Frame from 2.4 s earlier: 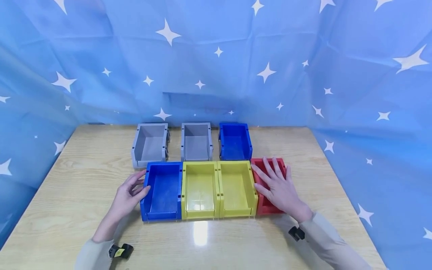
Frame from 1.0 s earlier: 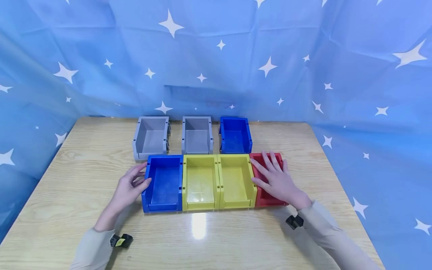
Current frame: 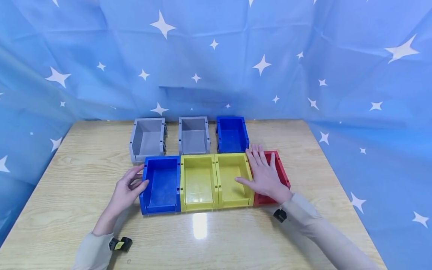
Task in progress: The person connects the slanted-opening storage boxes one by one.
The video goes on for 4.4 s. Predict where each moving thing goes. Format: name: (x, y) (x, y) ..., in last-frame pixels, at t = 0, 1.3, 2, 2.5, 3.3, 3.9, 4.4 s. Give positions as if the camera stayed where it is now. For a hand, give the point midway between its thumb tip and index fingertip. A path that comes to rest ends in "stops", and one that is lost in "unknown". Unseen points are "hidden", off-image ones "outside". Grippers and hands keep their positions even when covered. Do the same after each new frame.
joined blue and yellow storage boxes: (198, 183) (197, 183) (188, 183) (178, 184) (169, 184) (160, 184) (158, 184)
red storage box: (269, 178) (268, 179) (260, 180) (251, 181) (243, 181) (234, 181) (232, 179)
blue storage box: (232, 136) (232, 136) (232, 136) (232, 136) (245, 133) (273, 135) (281, 156)
left hand: (152, 173) (150, 174) (139, 173) (129, 173) (119, 173) (108, 175) (107, 174)
right hand: (248, 164) (263, 133) (252, 127) (249, 129) (264, 124) (294, 125) (303, 146)

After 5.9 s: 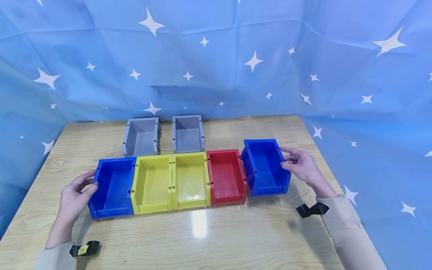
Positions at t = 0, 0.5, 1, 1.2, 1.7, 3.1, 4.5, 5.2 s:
right hand: (287, 155) (286, 154) (284, 153) (284, 152) (252, 155) (242, 160) (240, 169) (241, 165)

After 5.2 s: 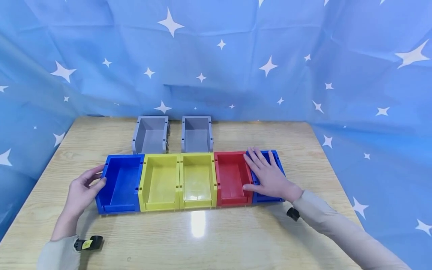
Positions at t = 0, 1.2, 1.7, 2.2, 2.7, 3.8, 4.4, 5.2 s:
gray storage box: (197, 135) (197, 135) (197, 135) (197, 136) (197, 135) (215, 134) (244, 127) (287, 136)
right hand: (249, 169) (228, 121) (217, 122) (215, 125) (214, 126) (232, 123) (264, 116) (308, 124)

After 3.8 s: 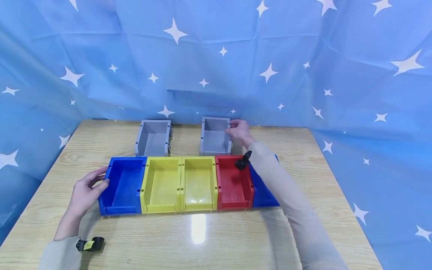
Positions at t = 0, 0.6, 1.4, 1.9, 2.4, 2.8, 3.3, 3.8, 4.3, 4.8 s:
gray storage box: (216, 137) (245, 131) (287, 140) (303, 155) (309, 170) (307, 173) (306, 175) stops
right hand: (233, 127) (265, 121) (308, 128) (325, 142) (330, 155) (328, 157) (325, 159) (316, 151) (291, 157) unknown

